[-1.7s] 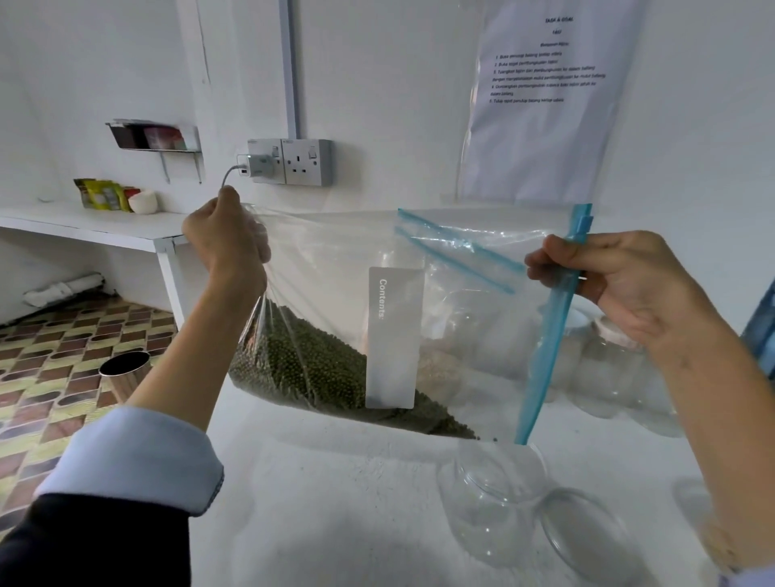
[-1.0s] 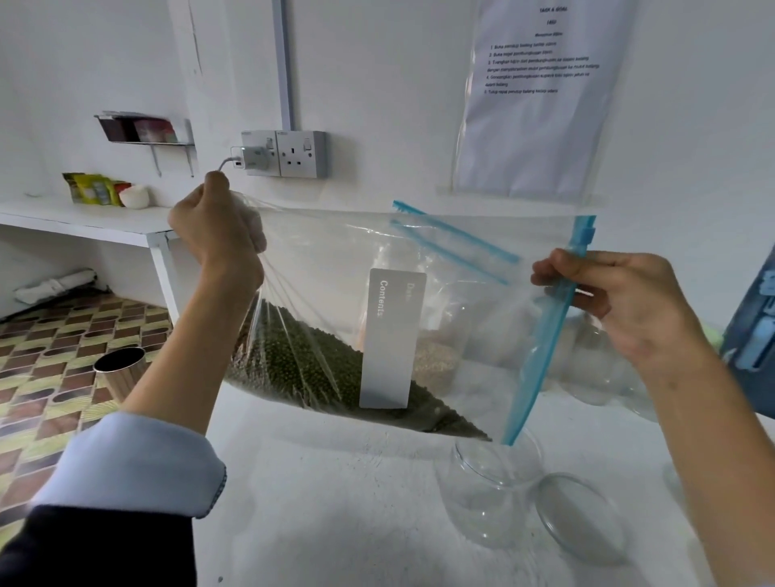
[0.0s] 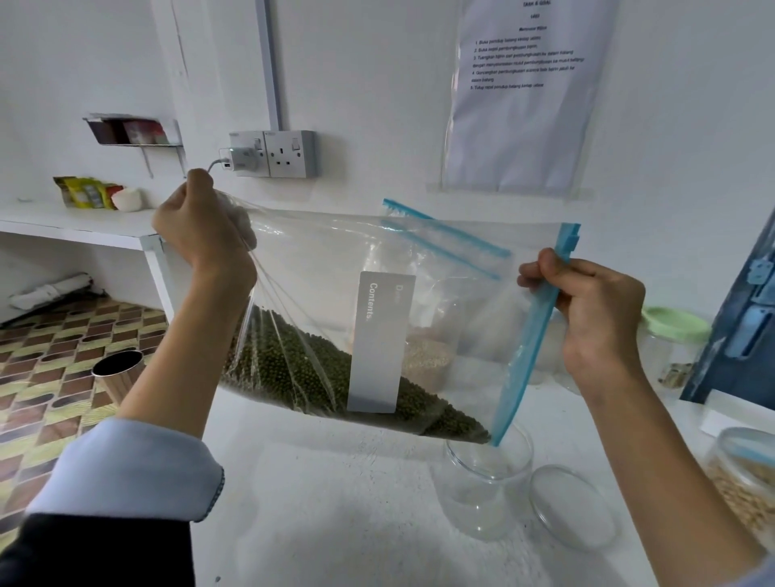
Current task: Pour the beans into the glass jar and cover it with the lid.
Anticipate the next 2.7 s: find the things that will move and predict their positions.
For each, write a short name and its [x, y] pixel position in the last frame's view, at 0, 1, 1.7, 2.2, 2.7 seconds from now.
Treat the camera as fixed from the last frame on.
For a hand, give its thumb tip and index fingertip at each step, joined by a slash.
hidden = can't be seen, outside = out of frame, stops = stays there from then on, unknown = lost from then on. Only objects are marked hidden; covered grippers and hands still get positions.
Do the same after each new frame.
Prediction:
left hand: [217, 187]/[219, 210] [220, 174]/[228, 201] [223, 168]/[234, 193] [218, 166]/[227, 194] [212, 164]/[223, 193]

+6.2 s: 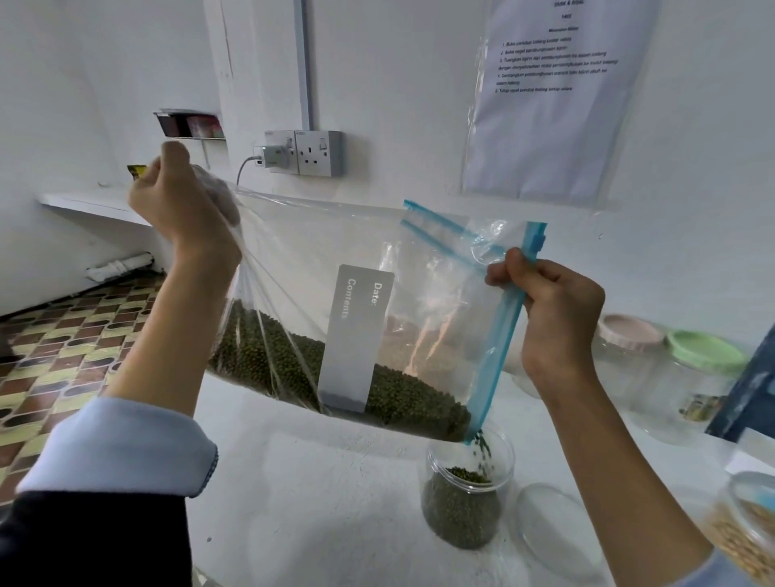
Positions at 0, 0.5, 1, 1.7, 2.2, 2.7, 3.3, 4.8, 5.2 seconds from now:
clear zip bag of green beans: [360, 316] [351, 321] [346, 325] [348, 324] [346, 321] [348, 328] [357, 328] [355, 324] [350, 312]
right hand: [509, 247]/[499, 260] [502, 253]/[491, 266] [497, 255]/[488, 269] [496, 254]/[487, 268] [495, 252]/[484, 264] [492, 257]/[483, 269] [497, 256]/[489, 269] [482, 255]/[471, 269] [477, 243]/[466, 259]

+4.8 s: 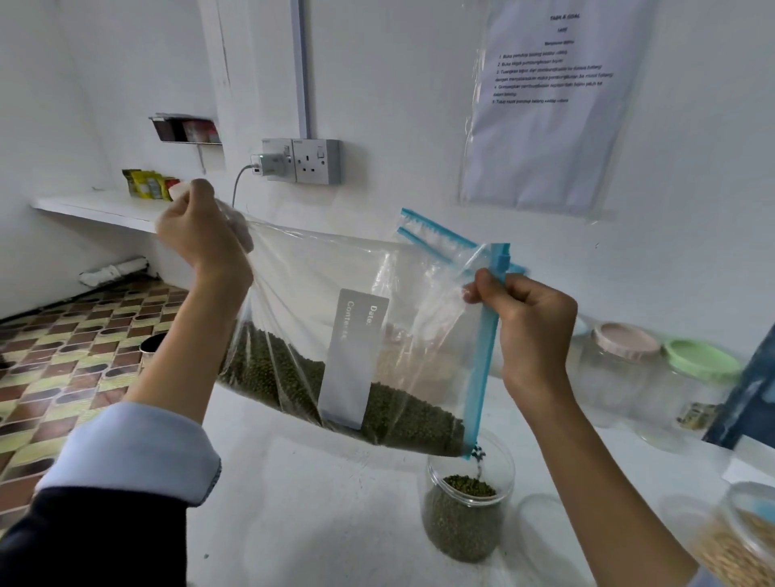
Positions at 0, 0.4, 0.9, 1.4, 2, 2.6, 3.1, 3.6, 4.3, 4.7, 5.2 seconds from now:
left hand: [223, 195]/[221, 215] [214, 180]/[210, 201] [206, 178]/[202, 199] [220, 179]/[214, 201] [202, 181]/[200, 204] [211, 189]/[209, 211] [204, 182]/[205, 204] [209, 187]/[209, 214] [204, 192]/[201, 213] [221, 191]/[221, 215] [209, 190]/[207, 215]
right hand: [482, 269]/[471, 284] [477, 257]/[466, 273] [476, 263]/[467, 276] [492, 261]/[481, 272] [486, 264]/[476, 276] [492, 264]/[483, 275] [483, 266]/[475, 277] [495, 268]/[487, 280] [491, 273]/[486, 283] [498, 272]/[492, 281] [498, 275]/[493, 285]

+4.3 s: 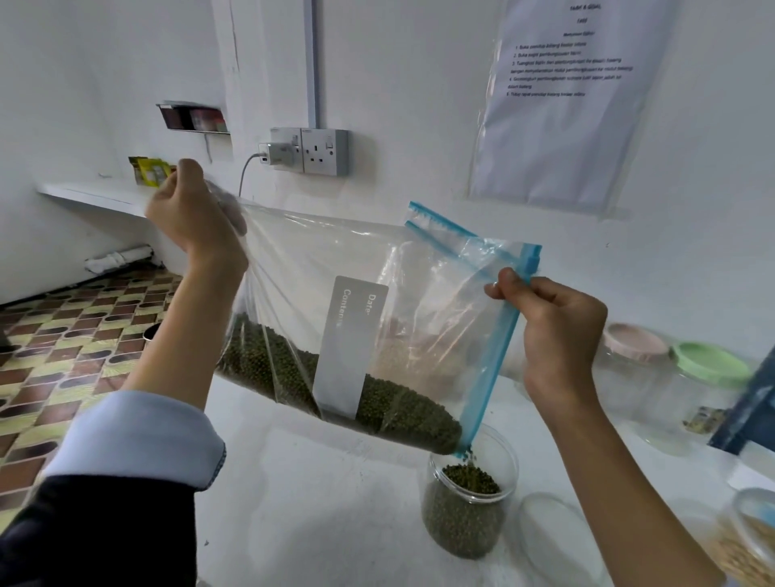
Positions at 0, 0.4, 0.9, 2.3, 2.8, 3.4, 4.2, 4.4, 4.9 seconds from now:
left hand: [212, 177]/[209, 198] [230, 177]/[229, 200] [217, 175]/[215, 200] [184, 152]/[180, 179] [191, 151]/[183, 179] [198, 156]/[190, 183] [222, 158]/[217, 190] [215, 151]/[210, 183] [220, 152]/[220, 185]
right hand: [502, 268]/[497, 278] [510, 267]/[503, 276] [509, 270]/[504, 280] [503, 261]/[497, 270] [511, 255]/[505, 265] [511, 255]/[505, 267] [517, 272]/[509, 285] [516, 268]/[507, 281] [502, 263]/[495, 274]

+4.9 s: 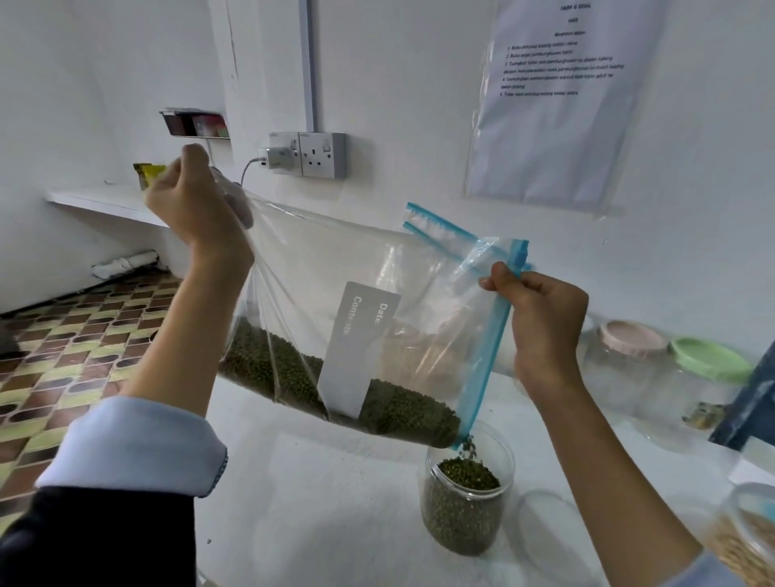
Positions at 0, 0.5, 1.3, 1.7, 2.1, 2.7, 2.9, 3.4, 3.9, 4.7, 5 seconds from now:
left hand: [215, 158]/[214, 190] [221, 163]/[218, 194] [215, 139]/[198, 180] [224, 145]/[218, 186] [223, 140]/[219, 182] [202, 130]/[186, 175] [206, 125]/[191, 175] [222, 146]/[217, 193] [217, 139]/[202, 184] [199, 135]/[194, 184] [206, 135]/[208, 183]
right hand: [493, 261]/[487, 273] [499, 268]/[491, 281] [495, 262]/[490, 273] [501, 269]/[496, 279] [507, 272]/[500, 283] [492, 267]/[489, 276] [495, 266]/[490, 276] [526, 271]/[518, 286] [519, 274]/[511, 289] [501, 266]/[492, 280] [510, 270]/[501, 284]

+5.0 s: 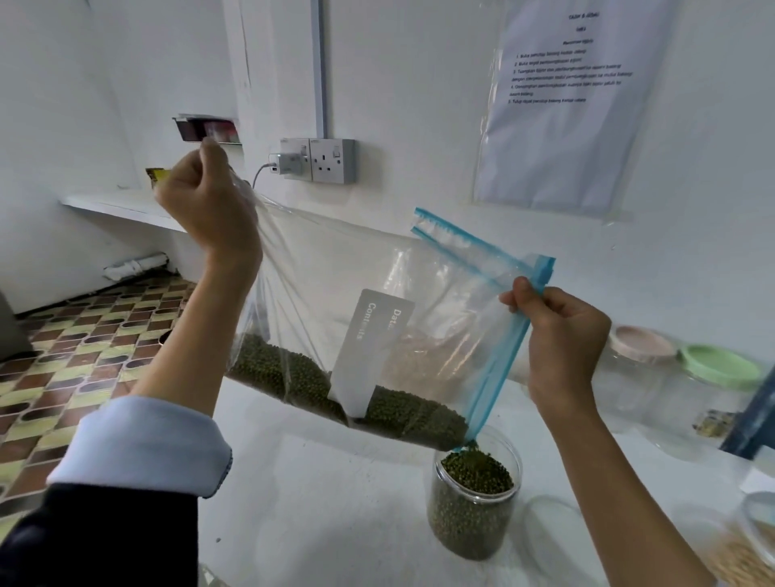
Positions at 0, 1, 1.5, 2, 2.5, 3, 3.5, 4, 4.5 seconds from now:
clear zip bag of green beans: [373, 332] [365, 329] [368, 326] [372, 326] [388, 328] [386, 329] [366, 327] [368, 320] [379, 318]
left hand: [225, 143]/[225, 189] [215, 136]/[213, 176] [220, 126]/[220, 177] [229, 133]/[221, 185] [251, 131]/[236, 180] [248, 125]/[237, 172] [221, 120]/[210, 173] [213, 124]/[203, 169] [233, 131]/[226, 177]
right hand: [518, 276]/[509, 290] [513, 279]/[506, 292] [517, 273]/[509, 289] [521, 278]/[511, 292] [543, 277]/[534, 293] [543, 283]/[533, 302] [518, 279]/[508, 297] [522, 268]/[511, 280] [530, 268]/[520, 282]

